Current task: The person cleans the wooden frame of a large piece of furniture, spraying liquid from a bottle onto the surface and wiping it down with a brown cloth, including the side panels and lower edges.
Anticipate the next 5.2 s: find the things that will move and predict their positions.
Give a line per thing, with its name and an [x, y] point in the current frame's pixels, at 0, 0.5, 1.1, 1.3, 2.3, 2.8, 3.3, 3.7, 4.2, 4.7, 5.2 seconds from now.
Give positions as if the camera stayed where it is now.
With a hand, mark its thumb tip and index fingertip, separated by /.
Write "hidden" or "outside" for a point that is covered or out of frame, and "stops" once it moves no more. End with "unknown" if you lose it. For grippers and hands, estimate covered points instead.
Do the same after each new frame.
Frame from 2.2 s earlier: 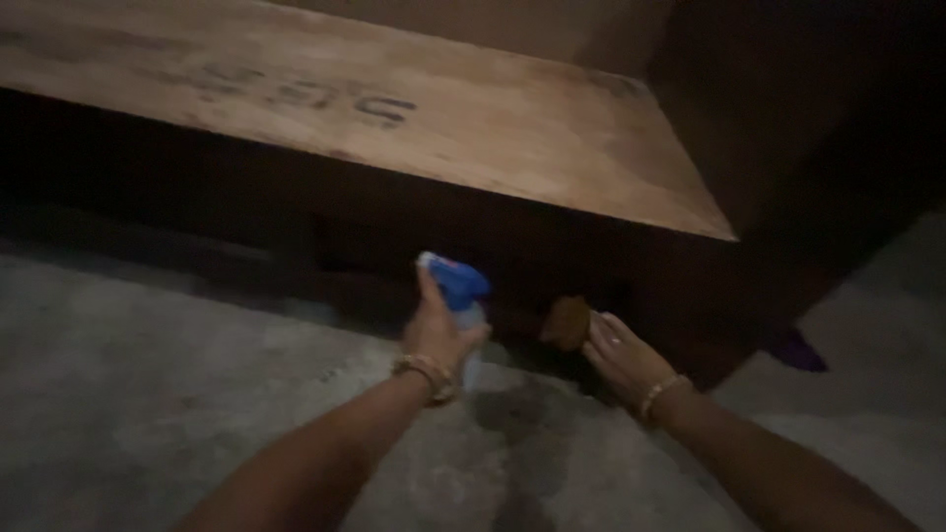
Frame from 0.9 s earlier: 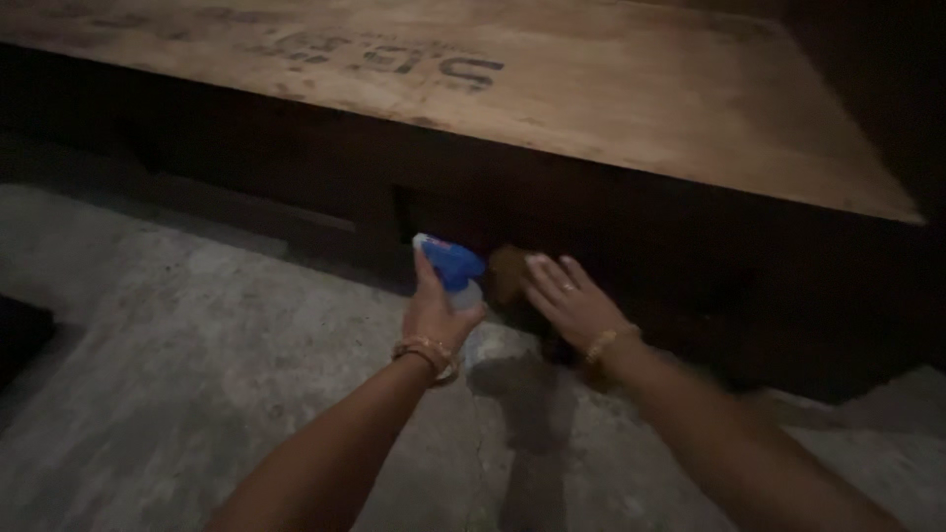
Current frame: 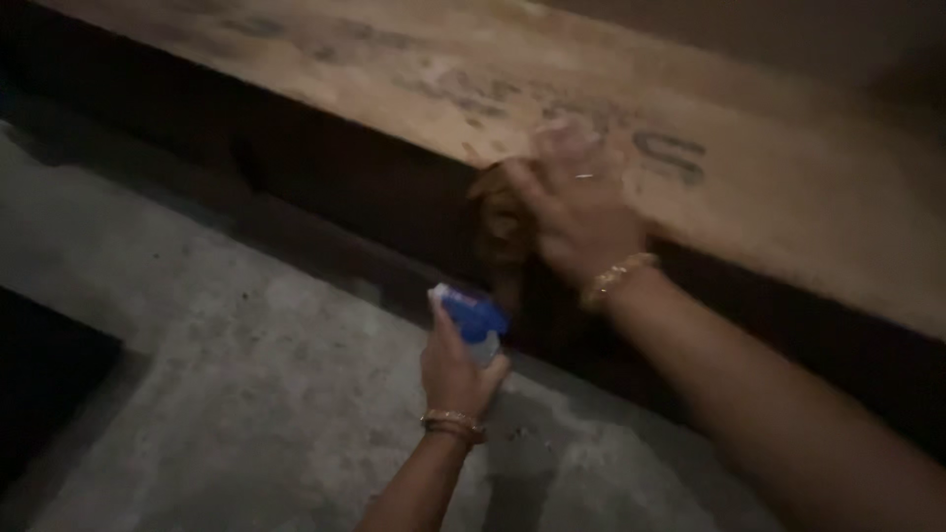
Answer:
clear spray bottle with blue nozzle: [479, 343] [424, 311] [297, 215] [291, 210] [300, 188] [283, 237] [306, 268] [384, 305] [430, 349] [361, 316] [422, 341]
brown cloth: [506, 225] [493, 246] [296, 145] [293, 153] [477, 259] [465, 239] [538, 255] [543, 259] [542, 262] [542, 263] [521, 242]
left hand: [501, 360]/[429, 295] [433, 333]/[375, 252] [327, 224]/[223, 148] [320, 214]/[221, 139] [316, 169]/[268, 142] [278, 153]/[272, 173] [335, 204]/[324, 203] [424, 268]/[406, 255] [474, 339]/[459, 309] [400, 289]/[395, 259] [455, 322]/[450, 304]
right hand: [559, 208]/[518, 160] [512, 271]/[481, 212] [322, 156]/[295, 124] [320, 160]/[295, 131] [516, 263]/[504, 207] [490, 237]/[495, 184] [568, 251]/[566, 205] [568, 264]/[569, 213] [562, 264]/[571, 211] [568, 253]/[562, 211] [568, 230]/[558, 187]

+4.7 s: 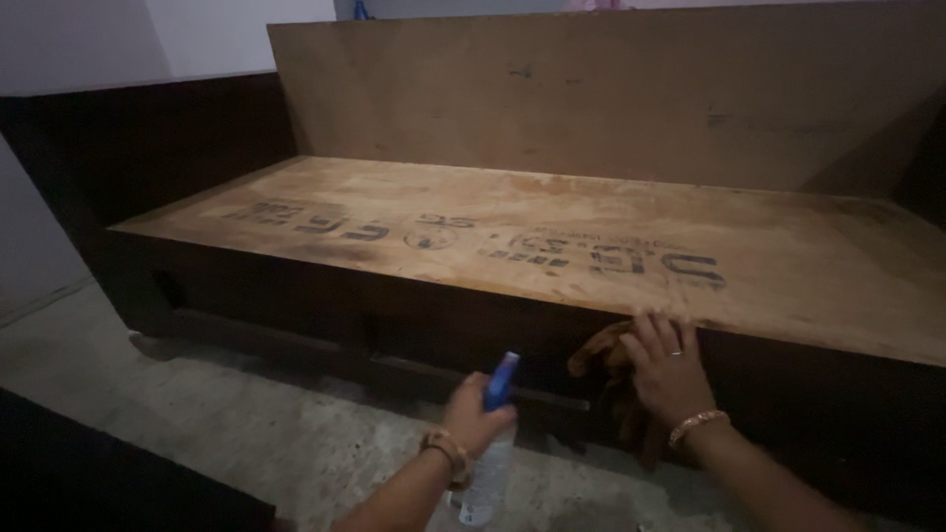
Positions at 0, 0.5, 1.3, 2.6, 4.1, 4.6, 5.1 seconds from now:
clear spray bottle with blue nozzle: [489, 445] [543, 459] [574, 440] [438, 406] [421, 464] [469, 466] [494, 502]
brown cloth: [621, 375] [602, 361] [602, 359] [595, 362] [596, 368] [598, 357] [572, 377]
left hand: [519, 415]/[504, 392] [568, 437]/[556, 422] [594, 435]/[575, 417] [446, 383]/[427, 378] [436, 426]/[422, 426] [481, 465]/[467, 435] [472, 515]/[483, 474]
right hand: [639, 363]/[626, 332] [636, 346]/[622, 316] [631, 348]/[616, 318] [623, 348]/[609, 313] [626, 346]/[610, 314] [630, 343]/[615, 313] [583, 377]/[567, 353]

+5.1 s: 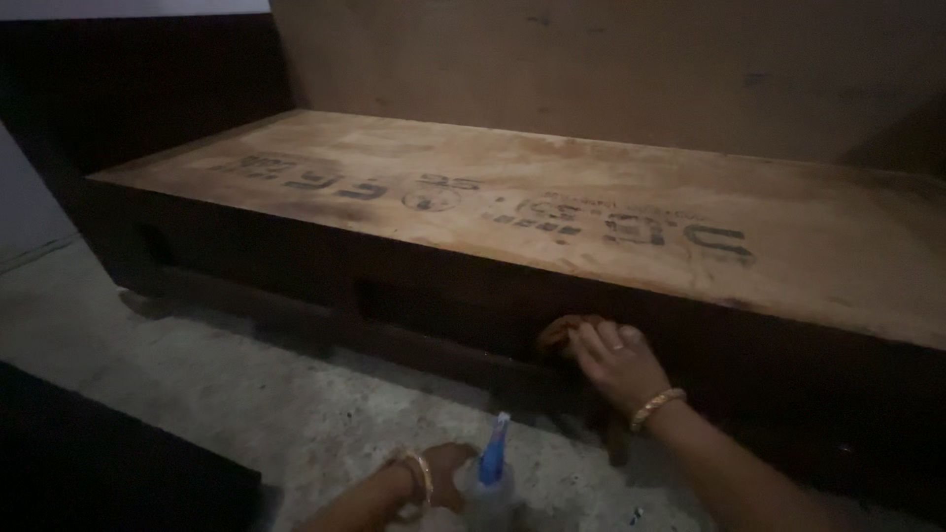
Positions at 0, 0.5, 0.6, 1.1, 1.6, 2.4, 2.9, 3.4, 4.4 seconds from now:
brown cloth: [579, 355] [585, 356] [572, 360] [570, 362] [569, 367] [558, 365] [558, 371] [531, 388] [407, 352]
left hand: [464, 494]/[478, 450] [564, 408]/[567, 365] [580, 399]/[580, 358] [598, 375]/[599, 353] [593, 383]/[594, 351] [584, 343]/[562, 339] [581, 349]/[579, 343] [519, 332]/[530, 335] [371, 305]/[407, 315]
right hand: [591, 355]/[575, 328] [577, 398]/[583, 371] [561, 409]/[565, 393] [577, 411]/[559, 410] [571, 425]/[560, 421] [567, 420]/[559, 412] [566, 418]/[563, 401] [519, 370]/[517, 343] [434, 375]/[438, 330]

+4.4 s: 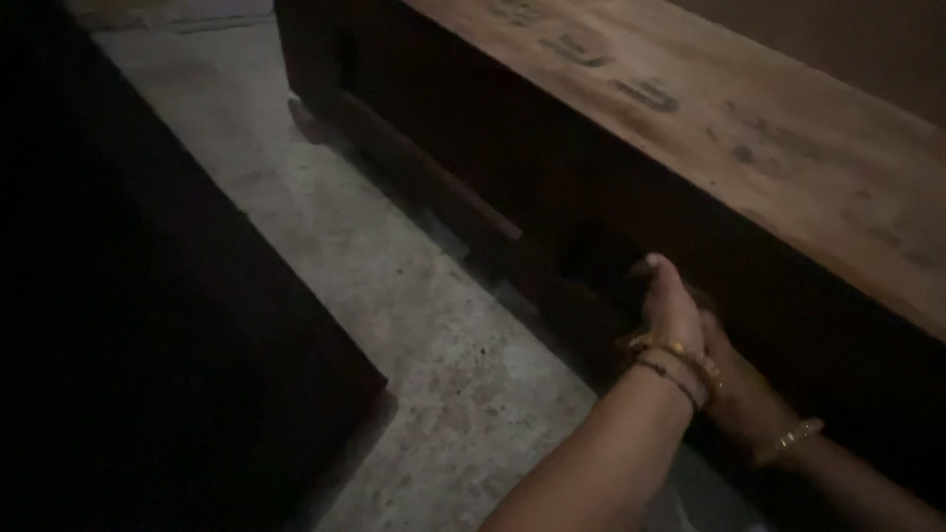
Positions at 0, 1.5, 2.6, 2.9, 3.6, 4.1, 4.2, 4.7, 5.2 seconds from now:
brown cloth: [645, 328] [588, 335] [595, 354] [596, 354] [612, 370] [603, 358] [585, 336] [660, 405] [763, 474]
left hand: [646, 253]/[664, 278] [611, 263]/[587, 248] [585, 277]/[568, 262] [580, 277]/[566, 266] [597, 297]/[569, 293] [590, 288]/[545, 275] [579, 271]/[538, 267] [640, 355]/[630, 350] [733, 405]/[697, 396]
right hand: [667, 374]/[683, 310] [577, 303]/[572, 280] [574, 297]/[575, 287] [578, 292]/[572, 285] [617, 317]/[601, 295] [619, 325]/[599, 284] [599, 304]/[578, 268] [669, 383]/[649, 344] [771, 438]/[742, 397]

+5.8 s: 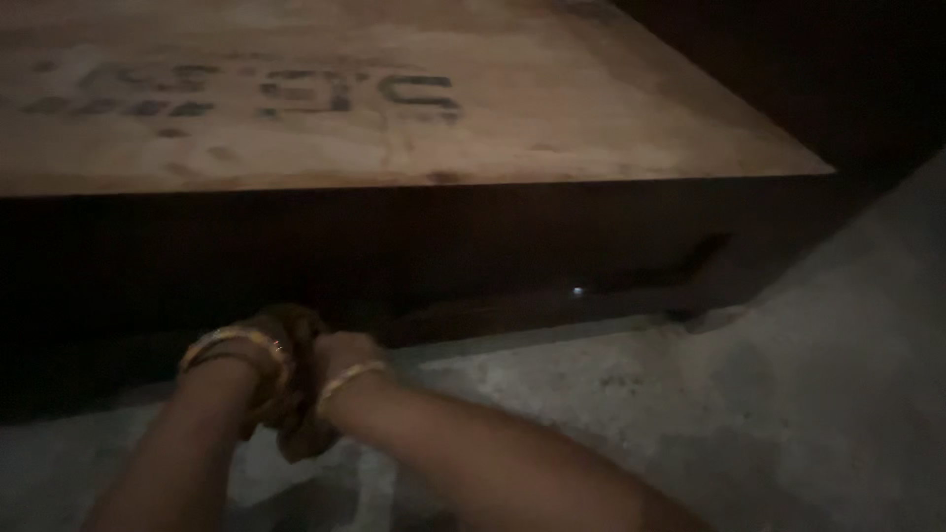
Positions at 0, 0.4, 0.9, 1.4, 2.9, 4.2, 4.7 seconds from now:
brown cloth: [296, 381] [355, 336] [333, 333] [335, 367] [379, 337] [312, 256] [14, 416]
left hand: [310, 379]/[318, 321] [360, 360]/[354, 316] [354, 355]/[333, 332] [344, 292]/[333, 282] [241, 276]/[280, 227] unknown
right hand: [330, 396]/[345, 375] [358, 388]/[365, 360] [381, 381]/[365, 310] [328, 320]/[356, 298] [493, 201]/[468, 184] outside/[441, 8] [315, 211]/[351, 377]

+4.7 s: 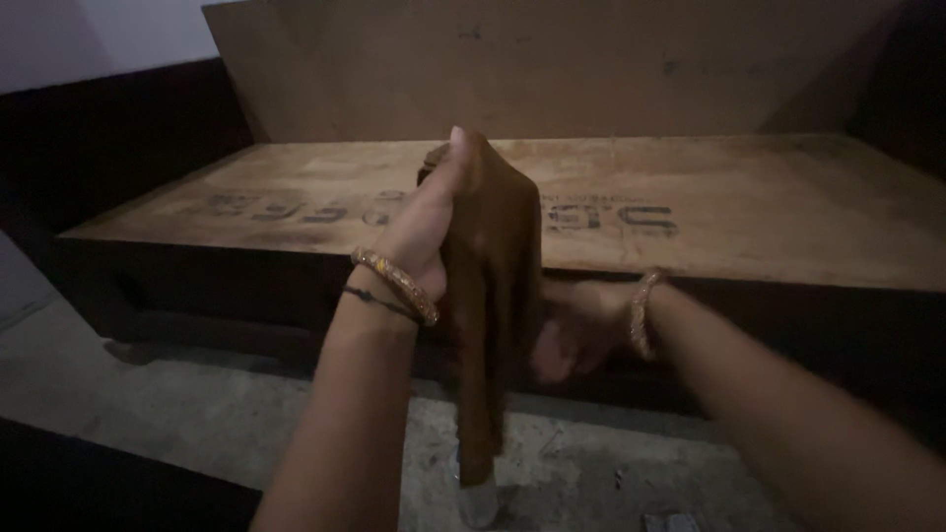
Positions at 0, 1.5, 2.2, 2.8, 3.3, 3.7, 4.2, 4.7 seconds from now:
brown cloth: [488, 288] [461, 276] [432, 279] [460, 283] [505, 245] [543, 283] [516, 257] [554, 275]
left hand: [453, 125]/[489, 160] [452, 151]/[456, 138] [403, 170]/[418, 163] [389, 160]/[403, 152] [413, 165]/[417, 168] [421, 223]/[379, 227] [402, 216]/[359, 209] [389, 170]/[395, 173]
right hand: [534, 273]/[537, 350] [437, 270]/[415, 292] [555, 224]/[555, 257] [524, 229]/[515, 244] [654, 118]/[625, 135] [641, 153]/[632, 150] [667, 129]/[657, 130] [699, 107]/[681, 123]

